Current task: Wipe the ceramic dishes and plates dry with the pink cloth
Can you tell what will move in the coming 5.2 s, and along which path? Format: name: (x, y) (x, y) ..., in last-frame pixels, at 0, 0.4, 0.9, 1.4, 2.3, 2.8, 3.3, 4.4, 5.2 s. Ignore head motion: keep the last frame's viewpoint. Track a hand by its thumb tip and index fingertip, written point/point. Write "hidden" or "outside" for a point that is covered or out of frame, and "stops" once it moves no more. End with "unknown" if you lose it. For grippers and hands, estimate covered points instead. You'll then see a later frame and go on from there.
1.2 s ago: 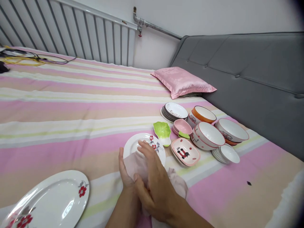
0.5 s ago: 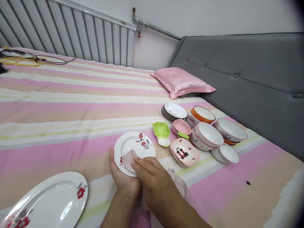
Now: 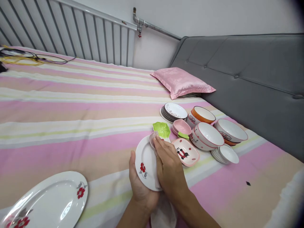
round white plate with red flowers: (151, 163) (152, 159) (139, 155) (151, 162) (148, 159) (154, 164) hidden (158, 165) (150, 159)
pink cloth: (163, 203) (167, 194) (166, 197) (164, 202) (168, 198) (164, 202) (164, 196) (167, 200) (166, 201)
left hand: (137, 152)/(150, 142) (133, 151)/(140, 148) (120, 147)/(141, 138) (134, 149)/(149, 143) (129, 148)/(150, 141) (141, 150)/(155, 143) unknown
right hand: (161, 153)/(152, 138) (144, 164)/(127, 154) (160, 162)/(146, 165) (156, 158)/(140, 149) (169, 153)/(154, 145) (161, 152)/(147, 139) (143, 175)/(129, 184) (166, 149)/(158, 136) (168, 179)/(151, 189)

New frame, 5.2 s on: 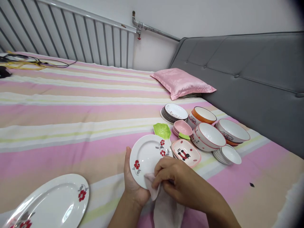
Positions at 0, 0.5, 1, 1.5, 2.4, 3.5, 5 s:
round white plate with red flowers: (151, 161) (154, 163) (156, 166) (149, 161) (159, 169) (159, 169) (155, 143)
pink cloth: (167, 204) (171, 202) (167, 207) (169, 201) (167, 210) (176, 189) (171, 190)
left hand: (133, 148)/(153, 146) (136, 150)/(156, 144) (140, 151)/(154, 151) (130, 149)/(152, 143) (147, 152)/(157, 151) (148, 156)/(157, 156) (148, 148)/(148, 139)
right hand: (169, 182)/(151, 191) (173, 154)/(161, 146) (160, 167)/(144, 164) (175, 171)/(162, 173) (161, 160)/(145, 147) (174, 150)/(169, 145) (175, 139)/(173, 143)

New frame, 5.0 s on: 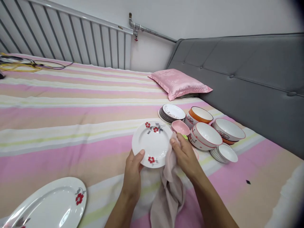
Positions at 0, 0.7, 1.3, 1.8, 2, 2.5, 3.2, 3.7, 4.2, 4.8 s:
round white plate with red flowers: (152, 144) (140, 138) (135, 136) (142, 157) (146, 168) outside stops
pink cloth: (169, 190) (170, 189) (166, 195) outside outside outside outside outside outside outside
left hand: (145, 149)/(145, 140) (148, 147)/(145, 141) (149, 147)/(142, 146) unknown
right hand: (172, 140)/(170, 144) (165, 141)/(162, 145) (171, 165)/(169, 164) outside outside outside outside outside unknown

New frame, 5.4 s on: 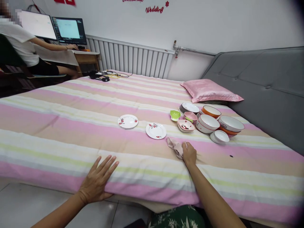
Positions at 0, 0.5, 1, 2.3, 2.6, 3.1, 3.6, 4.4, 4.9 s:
round white plate with red flowers: (156, 130) (156, 130) (156, 130) (156, 130) (156, 130) (154, 129) (155, 131) (153, 119) (153, 118)
pink cloth: (175, 148) (175, 148) (176, 149) (176, 149) (175, 148) (178, 123) (161, 117) (155, 110) (156, 111)
left hand: (113, 189)/(118, 163) (115, 192)/(119, 164) (111, 190)/(122, 164) (100, 181)/(127, 162) (100, 188)/(126, 160) (146, 121)/(141, 124) (151, 120)/(151, 124) (150, 113)/(150, 112) (150, 112)/(149, 111)
right hand: (181, 145)/(183, 144) (182, 147)/(184, 146) (182, 147)/(185, 146) (184, 145)/(183, 149) (184, 143)/(182, 147) (183, 103)/(183, 106) (164, 110)/(164, 113) (157, 108)/(156, 108) (158, 111)/(161, 110)

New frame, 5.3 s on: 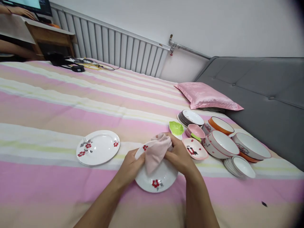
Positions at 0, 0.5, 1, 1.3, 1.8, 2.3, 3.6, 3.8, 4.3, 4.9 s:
round white plate with red flowers: (156, 167) (152, 166) (138, 148) (138, 147) (146, 158) (137, 148) (152, 164) (145, 154) (132, 143) (157, 169)
pink cloth: (157, 153) (155, 155) (148, 148) (151, 149) (157, 158) (145, 155) (164, 159) (159, 157) (141, 157) (171, 162)
left hand: (150, 152)/(153, 155) (146, 149)/(148, 155) (124, 138)/(127, 135) (124, 138)/(126, 135) (138, 144)/(142, 149) (121, 138)/(124, 136) (148, 150)/(151, 151) (138, 143)/(139, 141) (122, 138)/(123, 135) (147, 153)/(156, 150)
right hand: (162, 150)/(156, 138) (159, 152)/(151, 145) (147, 146)/(145, 139) (162, 141)/(153, 132) (152, 143)/(153, 140) (146, 138)/(146, 141) (158, 149)/(158, 149) (155, 143)/(154, 144) (143, 141)/(142, 139) (163, 148)/(161, 149)

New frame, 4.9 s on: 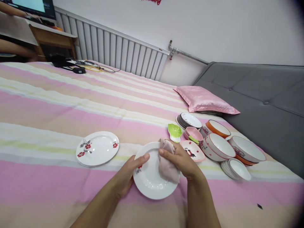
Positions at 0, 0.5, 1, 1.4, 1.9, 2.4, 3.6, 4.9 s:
round white plate with red flowers: (155, 170) (150, 159) (139, 141) (135, 137) (132, 136) (132, 137) (128, 137) (136, 139)
pink cloth: (169, 162) (164, 157) (153, 161) (162, 160) (161, 150) (180, 159) (156, 154) (149, 151)
left hand: (147, 154)/(155, 151) (143, 147)/(148, 145) (130, 139)/(137, 134) (126, 140)/(130, 133) (123, 139)/(126, 133) (123, 139)/(126, 133) (119, 139)/(123, 132) (121, 141)/(136, 136)
right hand: (161, 149)/(160, 150) (159, 145)/(157, 144) (150, 144)/(149, 139) (166, 142)/(169, 132) (172, 144)/(169, 135) (194, 133)/(194, 134) (153, 169)/(148, 165) (131, 158)/(124, 143)

